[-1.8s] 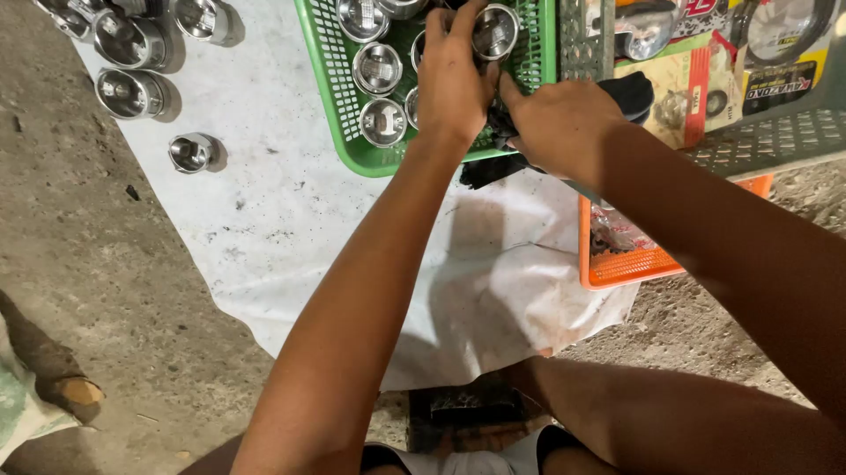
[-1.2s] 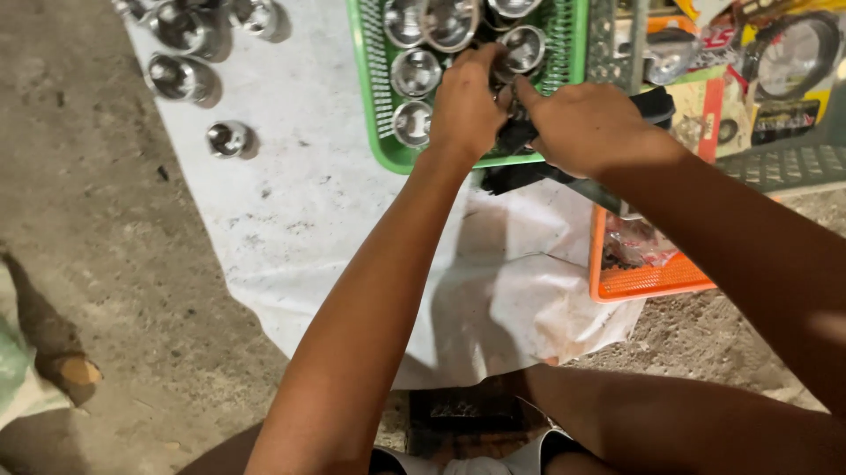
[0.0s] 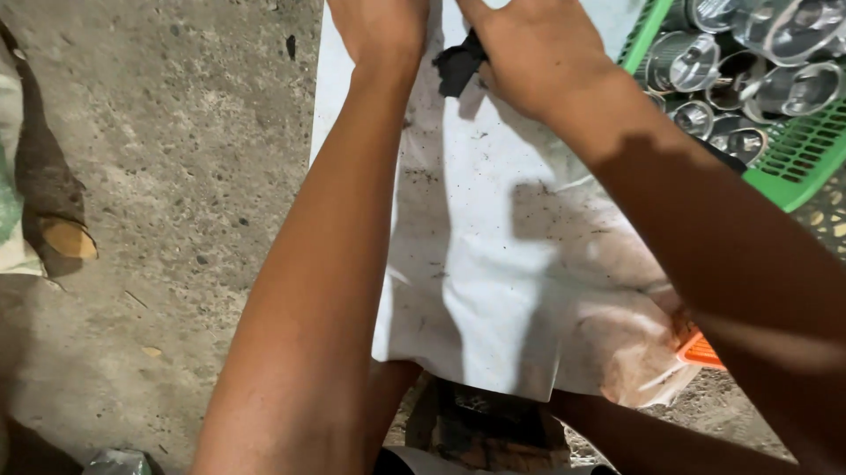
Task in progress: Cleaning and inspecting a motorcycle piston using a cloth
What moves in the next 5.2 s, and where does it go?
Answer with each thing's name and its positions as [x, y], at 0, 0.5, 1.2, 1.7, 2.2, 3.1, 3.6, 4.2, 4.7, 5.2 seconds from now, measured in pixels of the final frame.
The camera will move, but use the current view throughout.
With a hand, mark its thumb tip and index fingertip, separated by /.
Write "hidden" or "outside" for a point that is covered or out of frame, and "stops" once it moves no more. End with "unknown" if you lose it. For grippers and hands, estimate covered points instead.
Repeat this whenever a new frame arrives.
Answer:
silver metal piston: [478, 28] [463, 5] hidden hidden hidden hidden hidden hidden hidden hidden
black cloth: [460, 63] [583, 42] hidden hidden hidden hidden outside outside outside outside
left hand: [431, 10]/outside [494, 30]/outside unknown

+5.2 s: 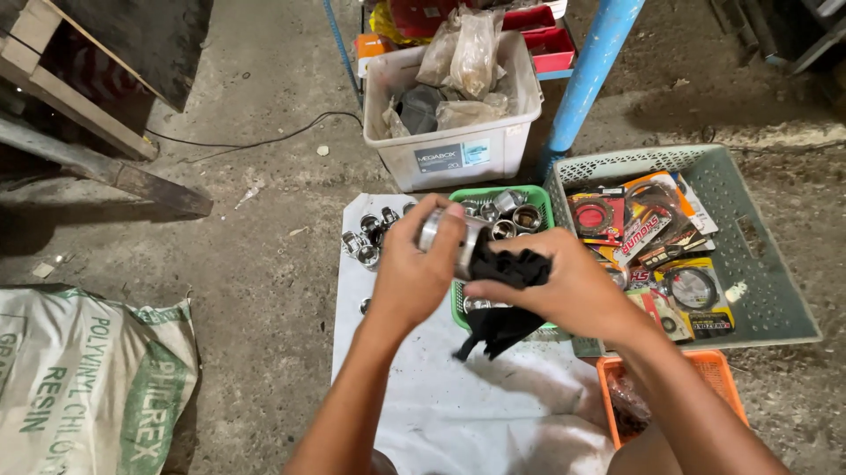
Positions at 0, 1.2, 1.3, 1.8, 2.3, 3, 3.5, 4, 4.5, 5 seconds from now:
silver metal piston: [453, 241] [487, 250] [488, 248] [446, 233] [491, 260] [471, 245] [470, 247] [473, 248] [485, 256] [475, 246]
black cloth: [506, 284] [528, 277] [530, 277] [567, 243] [538, 269] [515, 265] [513, 271] [514, 267] [519, 273] [524, 266]
left hand: [452, 207]/[469, 224] [493, 215]/[503, 238] [492, 214]/[503, 239] [431, 200]/[450, 196] [499, 227]/[504, 248] [459, 207]/[480, 232] [472, 223]/[481, 235] [476, 222]/[488, 232] [488, 227]/[496, 246] [478, 208]/[491, 236]
right hand: [479, 300]/[492, 292] [517, 266]/[499, 223] [519, 265]/[498, 221] [573, 244]/[575, 198] [526, 260]/[516, 211] [503, 269]/[492, 223] [498, 273]/[508, 209] [498, 265]/[481, 204] [492, 278]/[484, 219] [509, 260]/[505, 217]

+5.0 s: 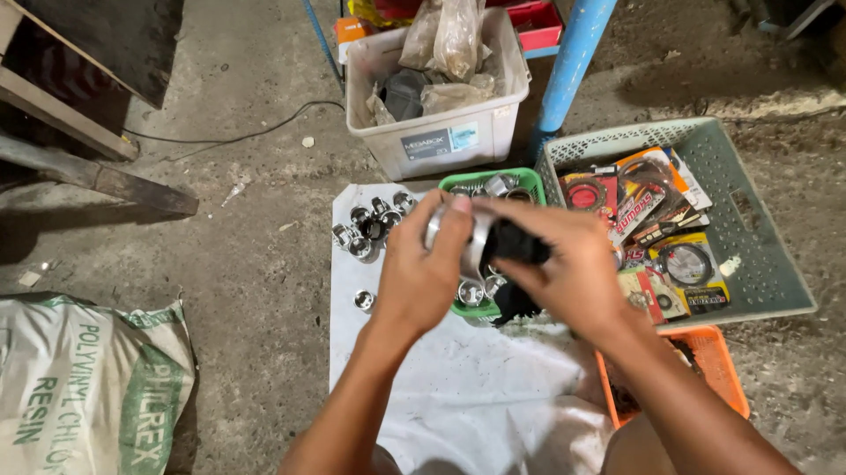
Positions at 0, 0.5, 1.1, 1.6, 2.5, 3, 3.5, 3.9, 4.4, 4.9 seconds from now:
silver metal piston: [461, 240] [440, 233] [411, 229] [446, 214] [431, 241] [389, 221] [414, 238] [432, 244] [438, 257] [443, 261]
black cloth: [514, 257] [497, 226] [509, 274] [515, 267] [476, 287] [509, 263] [467, 264] [479, 293] [479, 294] [465, 293]
left hand: [462, 201]/[478, 228] [430, 201]/[451, 216] [402, 201]/[432, 202] [453, 205]/[449, 178] [427, 202]/[458, 218] [374, 172]/[411, 192] [404, 189]/[422, 220] [435, 199]/[443, 230] [439, 210]/[437, 250] [443, 218]/[442, 256]
right hand: [499, 252]/[492, 208] [472, 255]/[477, 233] [480, 284]/[460, 267] [514, 218]/[498, 240] [458, 313]/[466, 308] [495, 279]/[496, 258] [473, 297]/[460, 262] [474, 309]/[463, 281] [486, 306]/[473, 285] [487, 314]/[477, 290]

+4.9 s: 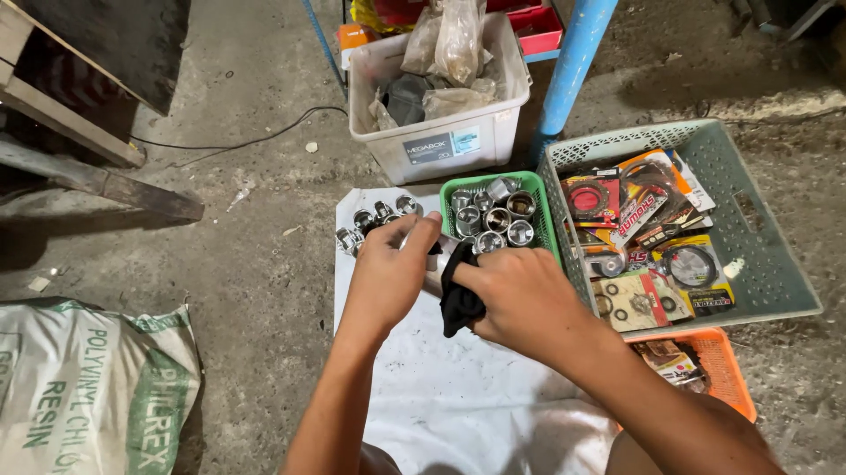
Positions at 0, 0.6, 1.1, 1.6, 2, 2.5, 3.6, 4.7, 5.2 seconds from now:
silver metal piston: [436, 261] [415, 236] [440, 223] [455, 227] [467, 225] [449, 224] [467, 224] [489, 195] [461, 193]
black cloth: [460, 293] [514, 249] [504, 290] [508, 289] [522, 283] [515, 279] [512, 290] [533, 267] [521, 241]
left hand: [435, 218]/[435, 256] [403, 186]/[427, 210] [433, 202]/[453, 193] [449, 208]/[464, 197] [444, 219]/[476, 187] [418, 206]/[458, 186] [435, 224]/[471, 195] [454, 215]/[454, 213] [437, 213]/[431, 204]
right hand: [482, 313]/[471, 289] [483, 239]/[490, 226] [494, 229]/[480, 259] [493, 239]/[481, 267] [511, 242]/[490, 252] [499, 236]/[490, 231] [504, 244]/[486, 258] [522, 231]/[516, 233] [506, 236]/[506, 225]

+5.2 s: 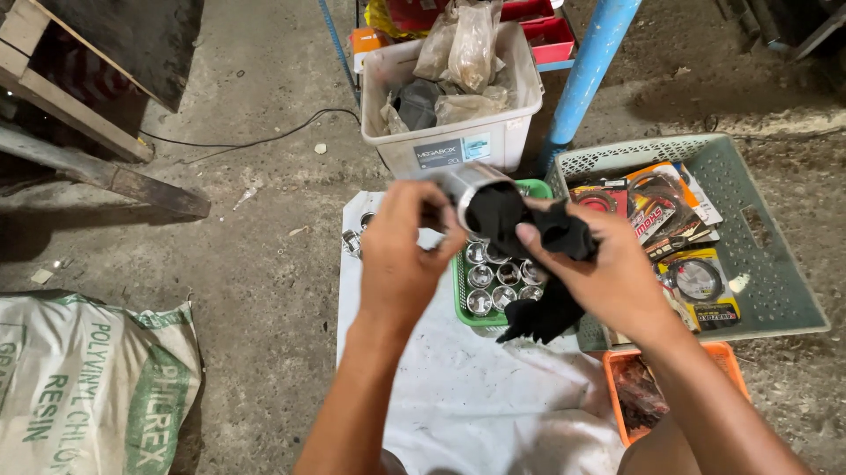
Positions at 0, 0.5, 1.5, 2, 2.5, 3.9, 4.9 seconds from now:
silver metal piston: [476, 195] [503, 223] [497, 246] [487, 252] [476, 226] [452, 220] [486, 243]
black cloth: [535, 244] [536, 249] [514, 262] [500, 273] [503, 266] [543, 229] [538, 247]
left hand: [453, 213]/[449, 204] [475, 234]/[460, 213] [453, 217]/[463, 217] [425, 210]/[438, 211] [435, 201]/[483, 210] [500, 249]/[460, 167] [542, 270]/[489, 197]
right hand: [520, 239]/[520, 229] [502, 274]/[525, 166] [480, 286]/[502, 228] [466, 282]/[496, 237] [476, 264]/[496, 193] [547, 238]/[539, 188] [518, 253]/[528, 255]

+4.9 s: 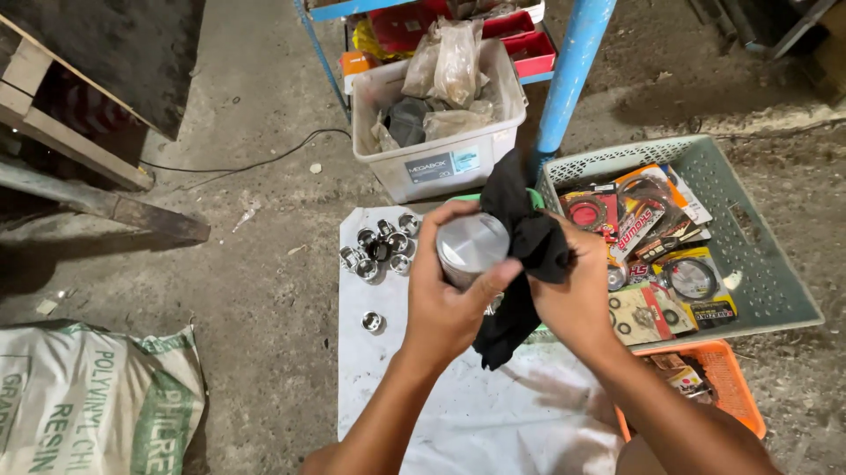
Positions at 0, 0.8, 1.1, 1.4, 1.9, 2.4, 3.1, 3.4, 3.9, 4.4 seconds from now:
silver metal piston: [473, 249] [444, 221] [461, 224] [451, 209] [477, 228] [467, 221] [475, 232] [455, 219] [468, 229] [456, 229]
black cloth: [526, 251] [498, 243] [515, 238] [504, 251] [529, 253] [518, 289] [541, 249] [519, 253] [516, 277] [508, 266]
left hand: [527, 273]/[475, 205] [474, 234]/[433, 188] [497, 246]/[452, 182] [458, 231]/[433, 180] [479, 237]/[477, 183] [481, 253]/[451, 175] [466, 253]/[457, 185] [451, 237]/[437, 188] [466, 252]/[455, 196] [406, 247]/[435, 209]
right hand: [507, 257]/[517, 260] [468, 276]/[479, 252] [504, 244]/[493, 241] [495, 254]/[484, 229] [516, 242]/[519, 217] [501, 248]/[506, 214] [540, 203]/[539, 236] [485, 244]/[491, 231] [520, 243]/[509, 245] [498, 245]/[487, 247]

